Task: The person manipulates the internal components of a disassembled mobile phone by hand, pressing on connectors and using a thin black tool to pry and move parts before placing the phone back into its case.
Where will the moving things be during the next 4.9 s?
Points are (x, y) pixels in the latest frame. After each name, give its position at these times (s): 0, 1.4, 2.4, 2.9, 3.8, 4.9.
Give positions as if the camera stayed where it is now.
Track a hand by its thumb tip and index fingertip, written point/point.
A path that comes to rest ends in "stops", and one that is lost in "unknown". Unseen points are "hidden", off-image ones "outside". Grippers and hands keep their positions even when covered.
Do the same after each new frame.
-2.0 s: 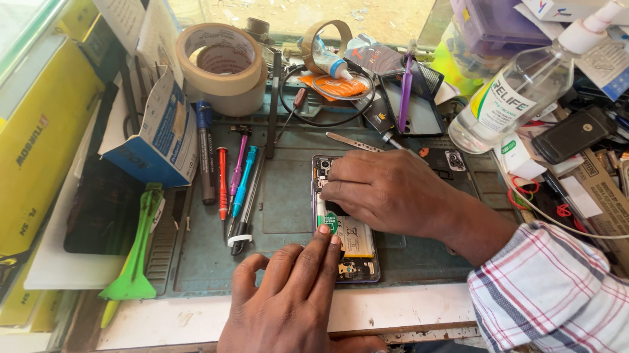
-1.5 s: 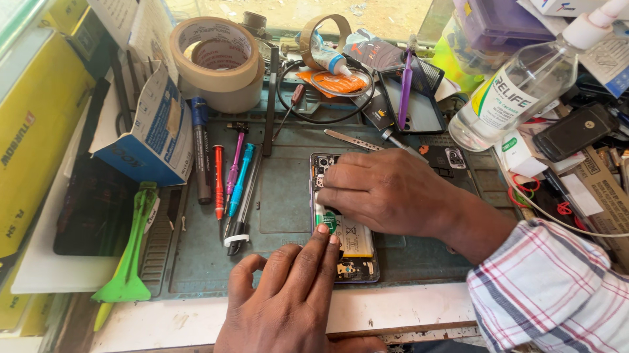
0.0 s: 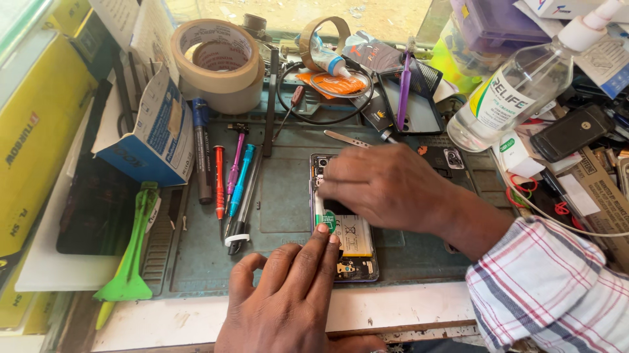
left hand: (379, 344)/(323, 243) (384, 335)/(333, 257) (370, 324)/(336, 259) (382, 337)/(337, 257) (376, 329)/(337, 258) (375, 327)/(338, 258)
right hand: (332, 198)/(325, 191) (334, 222)/(330, 213) (334, 227)/(317, 208) (329, 216)/(321, 200) (338, 225)/(321, 208) (336, 216)/(326, 202)

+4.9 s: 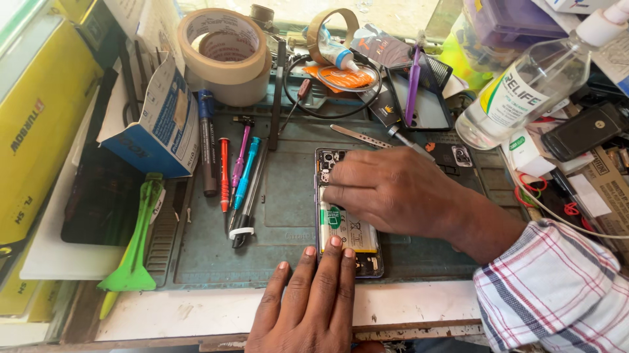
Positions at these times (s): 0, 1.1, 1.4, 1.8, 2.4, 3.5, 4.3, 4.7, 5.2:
small thin metal pry blade: hidden hidden hidden hidden hidden (321, 259) (317, 190) (321, 192) hidden
left hand: (379, 320)/(343, 251) (386, 330)/(342, 251) (383, 325)/(343, 253) (379, 319)/(343, 253) (383, 325)/(342, 251) (320, 265)/(305, 261) (378, 321)/(305, 220) (382, 350)/(321, 232) (380, 349)/(321, 232)
right hand: (342, 209)/(332, 195) (335, 196)/(328, 181) (337, 196)/(330, 181) (337, 194)/(325, 177) (336, 189)/(327, 176) (334, 262)/(332, 254) (330, 194)/(323, 184) (334, 200)/(328, 189) (341, 206)/(328, 188)

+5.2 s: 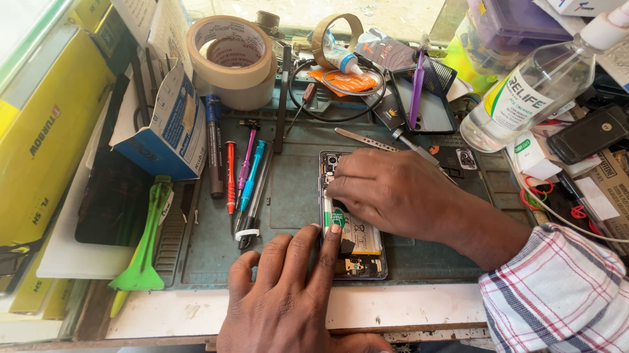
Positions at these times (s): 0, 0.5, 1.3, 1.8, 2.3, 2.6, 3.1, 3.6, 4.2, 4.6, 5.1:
right hand: (345, 207)/(332, 189) (344, 196)/(330, 181) (344, 194)/(331, 183) (347, 204)/(330, 193) (346, 196)/(330, 186) (346, 192)/(334, 181) (346, 198)/(333, 188) (350, 209)/(331, 194) (350, 208)/(333, 197) (346, 204)/(331, 196) (344, 189)/(333, 181)

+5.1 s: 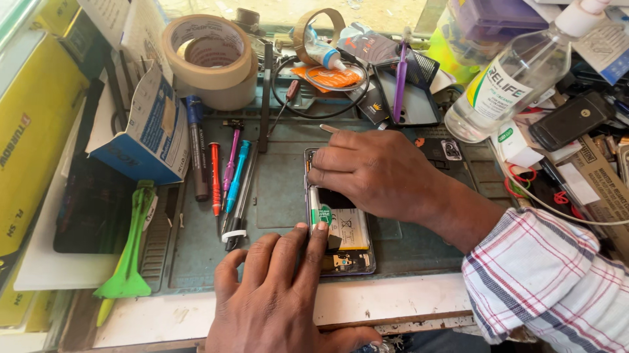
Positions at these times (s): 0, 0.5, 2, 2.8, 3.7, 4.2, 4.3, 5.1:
small thin metal pry blade: hidden hidden (318, 187) (313, 188) (315, 197) (316, 211) (314, 206) (314, 221)
left hand: (375, 338)/(315, 230) (374, 339)/(315, 232) (376, 341)/(315, 231) (374, 341)/(316, 233) (372, 336)/(315, 236) (369, 336)/(314, 242) stops
right hand: (330, 186)/(319, 178) (328, 191)/(317, 185) (328, 194)/(327, 186) (322, 188)/(317, 190) (322, 197)/(321, 200) (322, 211)/(320, 215) (321, 205)/(320, 209) (322, 221)/(320, 226)

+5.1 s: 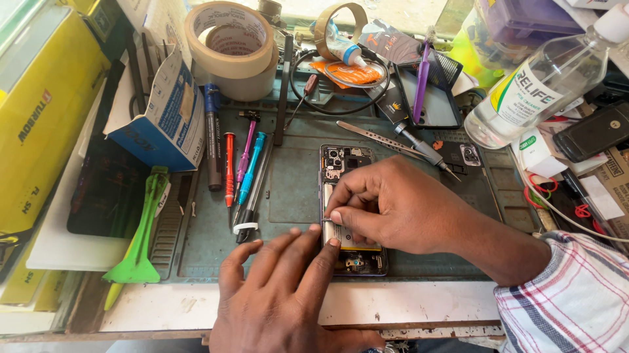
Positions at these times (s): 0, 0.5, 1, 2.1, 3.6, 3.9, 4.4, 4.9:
small thin metal pry blade: (327, 220) (326, 220) (327, 220) hidden hidden hidden hidden (329, 258)
left hand: (376, 339)/(324, 241) (376, 339)/(328, 245) (377, 342)/(330, 244) (378, 345)/(329, 247) (376, 344)/(327, 250) (351, 329)/(319, 267) (305, 267)/(298, 270) (309, 279)/(296, 247)
right hand: (335, 220)/(333, 225) (337, 220)/(333, 218) (338, 219)/(336, 214) (336, 226)/(334, 228) (337, 227)/(335, 230) (342, 218)/(334, 220) (335, 264)/(326, 254) (345, 264)/(340, 255)

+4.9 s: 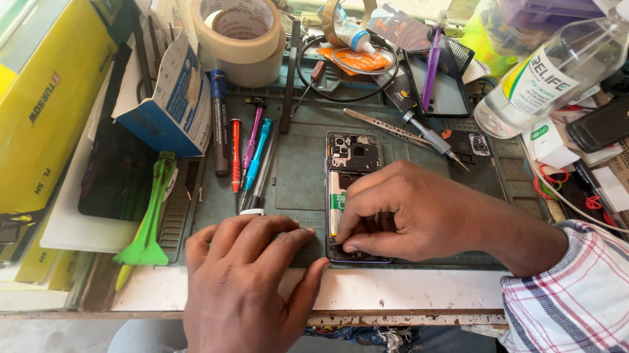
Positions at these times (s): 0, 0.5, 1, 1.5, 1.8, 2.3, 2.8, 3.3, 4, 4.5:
small thin metal pry blade: (336, 244) (334, 247) (334, 238) (336, 239) (337, 240) (337, 245) (336, 235) (336, 241) (334, 232) (334, 234)
left hand: (316, 265)/(303, 233) (317, 264)/(313, 243) (320, 267)/(315, 247) (322, 264)/(317, 245) (321, 265)/(317, 245) (322, 266)/(318, 243) (324, 265)/(319, 244) (322, 267)/(316, 246) stops
right hand: (352, 250)/(347, 241) (349, 250)/(346, 246) (347, 242)/(347, 234) (353, 253)/(350, 246) (351, 243)/(348, 235) (352, 249)/(348, 242) (350, 240)/(350, 231) (349, 244)/(350, 236) (350, 236)/(348, 228) (346, 240)/(348, 230)

